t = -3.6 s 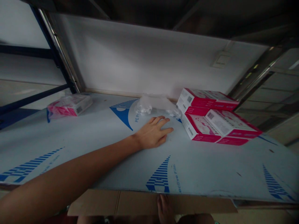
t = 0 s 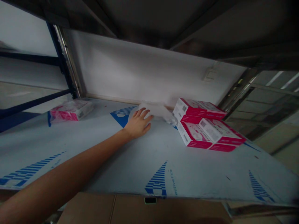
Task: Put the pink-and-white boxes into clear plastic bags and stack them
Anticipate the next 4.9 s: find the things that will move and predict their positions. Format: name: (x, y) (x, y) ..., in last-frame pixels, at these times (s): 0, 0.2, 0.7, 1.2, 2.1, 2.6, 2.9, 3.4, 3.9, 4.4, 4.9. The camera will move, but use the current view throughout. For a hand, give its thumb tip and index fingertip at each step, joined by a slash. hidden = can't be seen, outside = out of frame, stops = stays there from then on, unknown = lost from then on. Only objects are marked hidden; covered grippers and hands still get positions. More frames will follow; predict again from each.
pink-and-white box: (194, 135) (194, 135) (194, 135) (194, 135) (194, 135) (194, 135) (194, 135) (194, 135) (194, 135) (204, 137) (199, 104)
clear plastic bag: (156, 113) (156, 113) (158, 111) (159, 114) (155, 119) (155, 119) (160, 124) (161, 141) (173, 142) (175, 144) (166, 143)
left hand: (150, 123)/(153, 117) (148, 124)/(150, 118) (149, 119)/(149, 116) (140, 113)/(149, 113) (135, 112)/(136, 115) (139, 112)/(141, 109) (142, 129)/(146, 119) (141, 151)/(145, 136) (164, 146)/(168, 139) (168, 138)/(177, 134) (159, 112)/(165, 89)
right hand: outside/(158, 210) (171, 132)/(167, 130) (178, 110)/(173, 105) (179, 115)/(169, 114) (170, 121)/(166, 121) (169, 121)/(165, 120) (178, 124)/(171, 117) (181, 156)/(171, 142) (189, 150)/(188, 130) (206, 148)/(192, 141) (205, 126)/(197, 115)

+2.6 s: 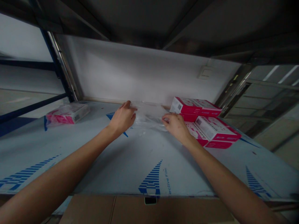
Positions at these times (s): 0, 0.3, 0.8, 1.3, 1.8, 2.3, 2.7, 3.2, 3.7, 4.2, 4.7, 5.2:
pink-and-white box: (197, 134) (197, 134) (197, 134) (197, 134) (205, 137) (196, 99) (164, 105) (162, 114) (158, 139) (158, 140) (163, 145) (163, 145)
clear plastic bag: (149, 119) (154, 124) (155, 140) (165, 141) (166, 143) (158, 143) (158, 143) (158, 143) (158, 143) (157, 139) (166, 136) (171, 132)
left hand: (134, 113)/(136, 110) (137, 130)/(141, 119) (136, 152)/(141, 136) (158, 146)/(162, 139) (162, 138)/(170, 133) (151, 112)/(156, 89) (142, 107)/(145, 92) (147, 106)/(150, 101) (153, 127)/(151, 129) (151, 132)/(149, 128) (141, 122)/(142, 130) (146, 117)/(149, 111)
right hand: (164, 120)/(161, 119) (173, 123)/(166, 117) (176, 155)/(167, 141) (185, 149)/(184, 129) (201, 146)/(187, 139) (197, 124)/(187, 113) (176, 114)/(171, 106) (174, 110)/(171, 103) (167, 133)/(162, 124) (177, 128)/(168, 119) (177, 130)/(172, 120) (183, 105)/(186, 102)

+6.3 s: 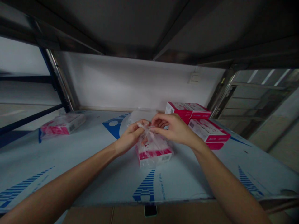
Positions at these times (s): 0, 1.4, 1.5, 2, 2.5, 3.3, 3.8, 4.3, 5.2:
pink-and-white box: (154, 150) (154, 150) (154, 150) (154, 150) (125, 162) (84, 125) (86, 124) stops
clear plastic bag: (153, 144) (153, 145) (153, 145) (153, 144) (130, 154) (84, 122) (87, 122) stops
left hand: (149, 124)/(150, 128) (147, 140)/(155, 123) (147, 141)/(156, 122) (140, 167)/(156, 128) (99, 121)/(101, 121) (58, 123)/(65, 119) (112, 142)/(120, 134) (148, 138)/(152, 132) (147, 132)/(149, 126)
right hand: (152, 130)/(153, 128) (148, 130)/(147, 128) (149, 127)/(149, 128) (156, 131)/(154, 131) (134, 167)/(121, 140) (74, 117)/(91, 115) outside (148, 210)/(147, 196) outside/(150, 222)

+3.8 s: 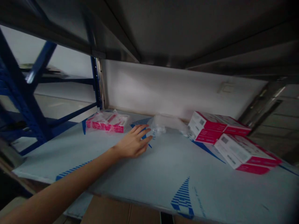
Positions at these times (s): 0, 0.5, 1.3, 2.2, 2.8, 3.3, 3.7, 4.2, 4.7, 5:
clear plastic bag: (168, 126) (168, 126) (168, 126) (179, 124) (178, 127) (177, 128) (176, 130) (176, 132) (178, 134) (182, 143)
left hand: (146, 144)/(152, 137) (177, 146)/(180, 140) (175, 139)/(176, 133) (174, 132)/(169, 127) (160, 125)/(170, 122) (170, 127)/(163, 129) (160, 127)/(165, 126) (161, 128)/(162, 129) (163, 130)/(166, 127) (164, 148)/(167, 138)
right hand: outside (170, 220)/(168, 205) outside (196, 124)/(191, 120) (194, 131)/(186, 127) (192, 135)/(185, 132) (192, 137)/(183, 133) (191, 135)/(187, 133) (187, 135)/(185, 128) (199, 154)/(188, 142)

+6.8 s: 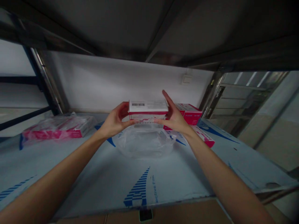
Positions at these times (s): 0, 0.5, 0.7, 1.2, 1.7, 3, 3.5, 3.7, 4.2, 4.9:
pink-and-white box: (148, 111) (147, 119) (147, 135) (147, 143) (142, 145) stops
left hand: (139, 121)/(136, 107) (140, 124)/(138, 104) (142, 134)/(144, 119) (144, 138)/(143, 132) (132, 120)/(123, 127) (144, 120)/(142, 119) (141, 125)/(143, 126) (140, 126)/(143, 127) (141, 128)/(138, 129) (126, 150)/(129, 150)
right hand: (154, 122)/(163, 93) (157, 126)/(158, 110) (158, 138)/(153, 120) (157, 140)/(152, 127) (167, 125)/(162, 116) (144, 127)/(144, 126) (146, 129)/(140, 116) (145, 123)/(143, 117) (147, 123)/(149, 122) (149, 136)/(144, 126)

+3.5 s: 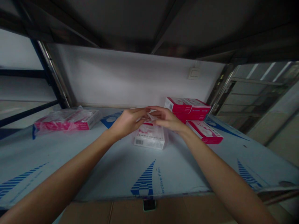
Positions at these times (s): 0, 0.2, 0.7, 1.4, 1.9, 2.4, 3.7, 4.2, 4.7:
pink-and-white box: (150, 136) (150, 136) (150, 136) (150, 136) (108, 146) (52, 108) stops
clear plastic bag: (151, 130) (151, 130) (150, 131) (147, 136) (116, 138) (60, 106) (54, 107) stops
left hand: (147, 118)/(149, 119) (146, 118)/(149, 120) (147, 121)/(144, 122) (133, 141)/(135, 142) (63, 113)/(70, 109) (25, 116)/(25, 107) (121, 141)/(129, 133) (152, 138)/(159, 131) (152, 137)/(159, 131)
right hand: (152, 123)/(146, 109) (151, 116)/(149, 110) (152, 116)/(155, 116) (155, 129)/(150, 119) (120, 145)/(110, 118) (35, 104)/(63, 96) unknown

